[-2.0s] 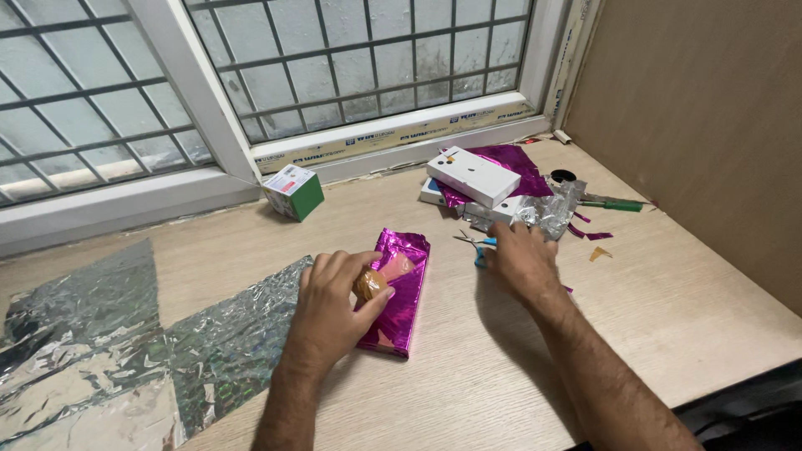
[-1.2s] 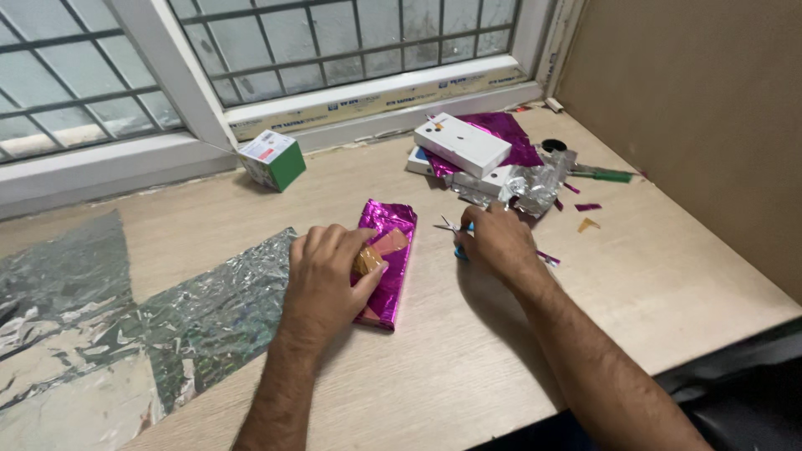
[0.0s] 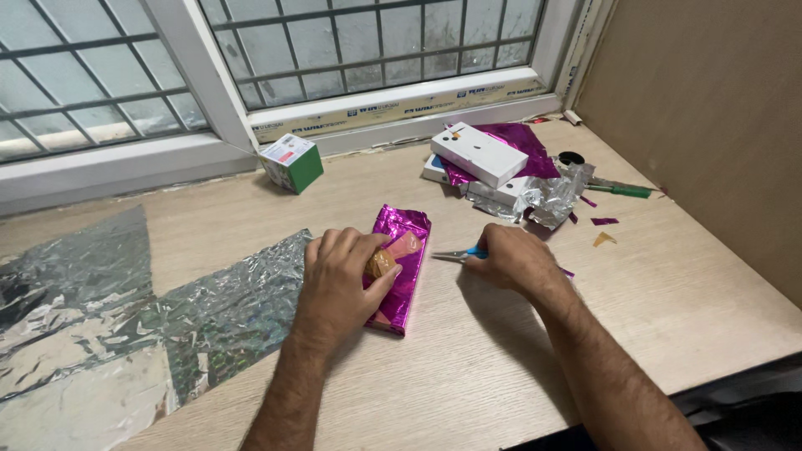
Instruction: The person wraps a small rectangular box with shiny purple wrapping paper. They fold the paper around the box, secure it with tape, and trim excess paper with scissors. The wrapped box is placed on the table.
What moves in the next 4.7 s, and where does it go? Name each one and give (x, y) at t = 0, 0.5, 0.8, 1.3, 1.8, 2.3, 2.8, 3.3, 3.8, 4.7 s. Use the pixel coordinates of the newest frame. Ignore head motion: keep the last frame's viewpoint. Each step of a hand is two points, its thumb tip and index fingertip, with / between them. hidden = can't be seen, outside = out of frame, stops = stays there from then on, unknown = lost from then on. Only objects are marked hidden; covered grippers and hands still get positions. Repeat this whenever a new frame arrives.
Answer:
blue-handled scissors: (464, 254) (475, 208) (437, 286) (425, 273) (425, 267) (426, 271) (422, 278) (422, 278) (414, 298) (470, 236)
roll of brown tape: (381, 263) (376, 254) (373, 251) (382, 259) (376, 250) (297, 247) (288, 269) (292, 280) (277, 280) (277, 280)
left hand: (399, 274)/(382, 240) (392, 262)/(374, 227) (392, 260)/(377, 226) (401, 269)/(387, 232) (400, 271)/(373, 217) (318, 256)/(283, 222) (300, 280)/(288, 259) (313, 292)/(293, 237) (391, 267)/(381, 271) (380, 240)/(385, 244)
right hand: (470, 264)/(487, 251) (472, 223)/(468, 220) (437, 311)/(454, 312) (420, 293)/(441, 300) (424, 288)/(448, 300) (427, 293)/(448, 303) (424, 300)/(446, 310) (422, 300)/(446, 308) (419, 317)/(437, 323) (473, 251)/(476, 245)

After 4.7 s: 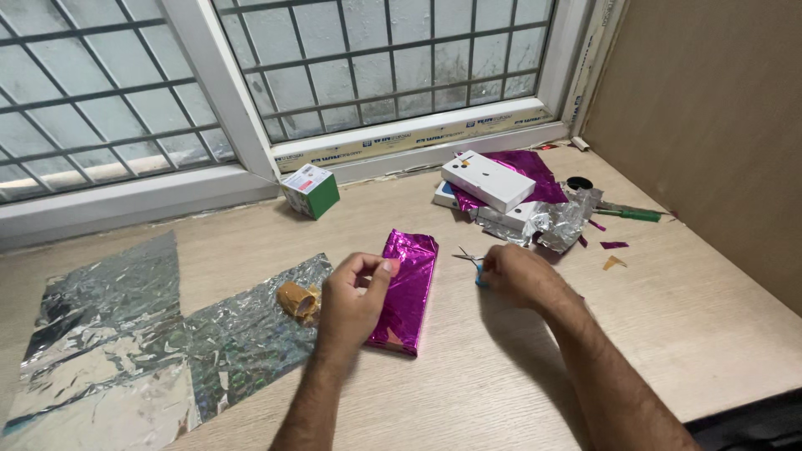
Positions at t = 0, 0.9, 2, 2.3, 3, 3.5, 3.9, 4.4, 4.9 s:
cut piece of brown tape: hidden (451, 293) hidden hidden hidden (440, 312) stops
left hand: (391, 264)/(395, 267) (382, 263)/(383, 270) (378, 265)/(378, 269) (378, 265)/(377, 269) (379, 269)/(378, 273) (397, 281)/(364, 274) (380, 275)/(361, 292) (397, 277)/(370, 259) (385, 276)/(367, 257)
right hand: (480, 275)/(483, 270) (457, 293)/(460, 285) (449, 300)/(454, 297) (443, 316)/(451, 310) (440, 324)/(448, 314) (437, 282)/(438, 267) (421, 300)/(432, 251) (437, 271)/(453, 239) (432, 276)/(433, 253)

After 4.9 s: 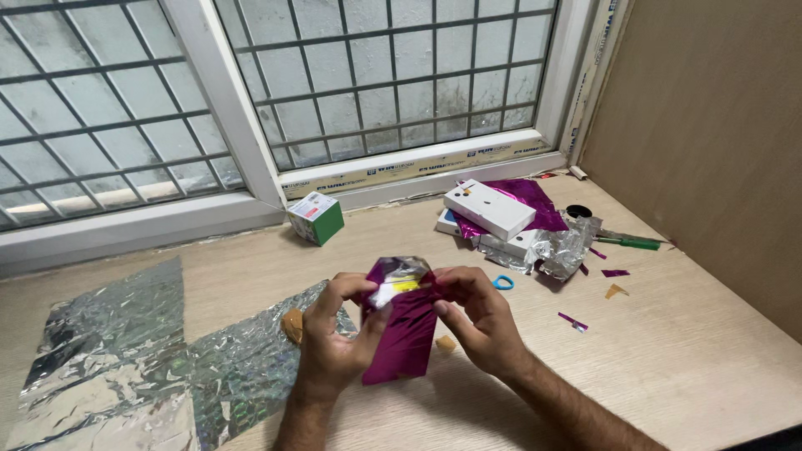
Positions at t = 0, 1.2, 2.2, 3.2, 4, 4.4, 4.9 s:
box wrapped in shiny purple paper: (401, 321) (397, 326) (395, 325) (396, 332) stops
left hand: (390, 308)/(372, 289) (387, 336)/(364, 307) (360, 335)/(335, 299) (368, 334)/(338, 291) (358, 324)/(349, 314) (360, 321)/(347, 313) (345, 318)/(355, 306)
right hand: (436, 308)/(437, 284) (428, 312)/(426, 286) (429, 309)/(438, 269) (429, 307)/(438, 297) (425, 311)/(435, 305) stops

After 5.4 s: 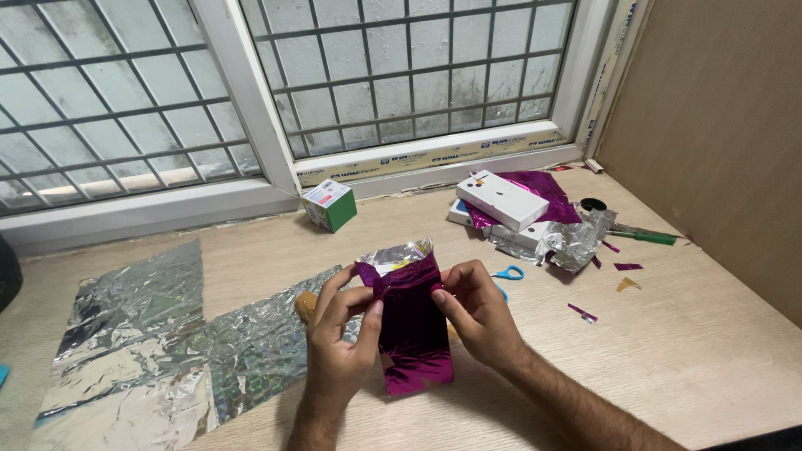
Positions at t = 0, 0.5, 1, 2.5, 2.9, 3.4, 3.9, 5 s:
left hand: (379, 306)/(375, 294) (375, 305)/(360, 287) (375, 308)/(371, 287) (374, 310)/(371, 293) (386, 300)/(371, 292) (371, 293)/(369, 290) (371, 292)/(379, 284) (362, 288)/(370, 283)
right hand: (438, 296)/(447, 288) (439, 297)/(446, 287) (438, 297)/(439, 269) (428, 276)/(419, 277) (428, 276)/(418, 278) (425, 279)/(417, 278) (422, 279)/(414, 253) (419, 295)/(408, 281)

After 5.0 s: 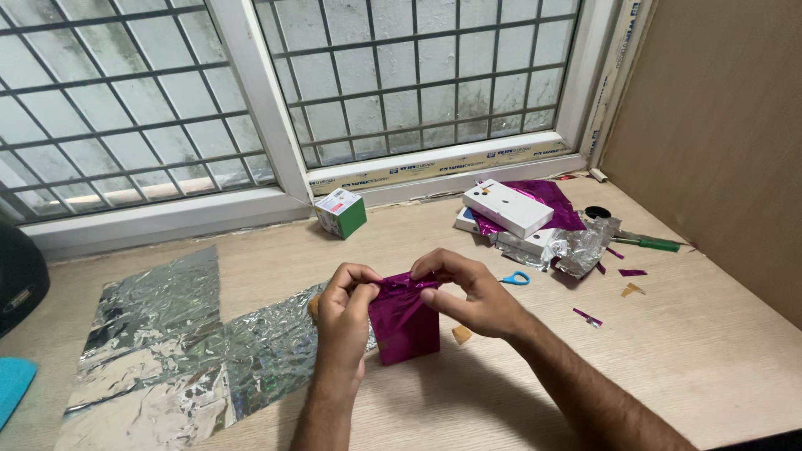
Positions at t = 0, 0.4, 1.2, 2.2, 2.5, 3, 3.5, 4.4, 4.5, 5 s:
cut piece of brown tape: (461, 335) (461, 335) (461, 335) (461, 335) (461, 335) (461, 335) (461, 335) (465, 327) (465, 328) (457, 295)
left hand: (371, 288)/(379, 283) (375, 288)/(383, 278) (383, 292)/(386, 289) (375, 296)/(387, 291) (376, 299)/(386, 295) (385, 288)/(388, 291) (388, 297)/(387, 275) stops
right hand: (426, 294)/(416, 281) (423, 294)/(416, 280) (424, 292)/(417, 280) (426, 299)/(418, 283) (426, 297)/(419, 283) (425, 298)/(417, 281) (424, 297)/(417, 282) (454, 330)/(461, 323) (454, 329)/(462, 327) (462, 296)/(462, 298)

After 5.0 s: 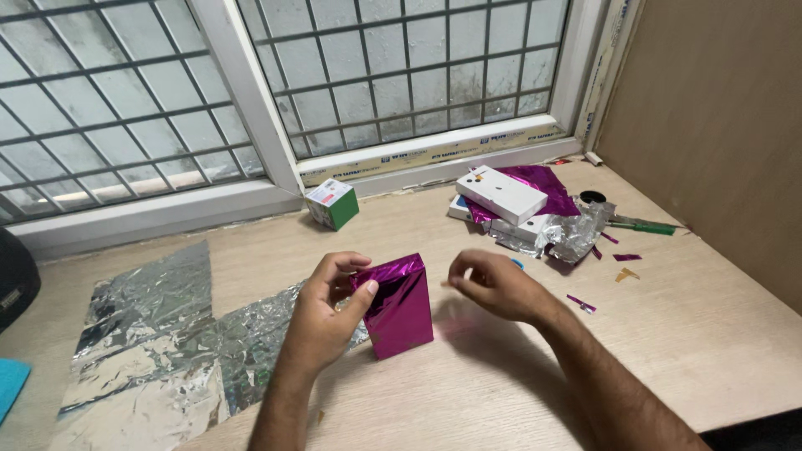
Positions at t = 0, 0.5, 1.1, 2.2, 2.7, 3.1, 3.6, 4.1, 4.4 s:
cut piece of brown tape: (447, 283) hidden hidden (416, 273) (415, 268) (412, 271) hidden hidden hidden
right hand: (453, 284)/(453, 286) (395, 280)/(393, 267) (417, 274)/(411, 266) (428, 287)/(417, 269) (416, 285)/(400, 261) (418, 285)/(409, 272) (412, 285)/(404, 278) (414, 279)/(402, 267) (404, 282)/(395, 272)

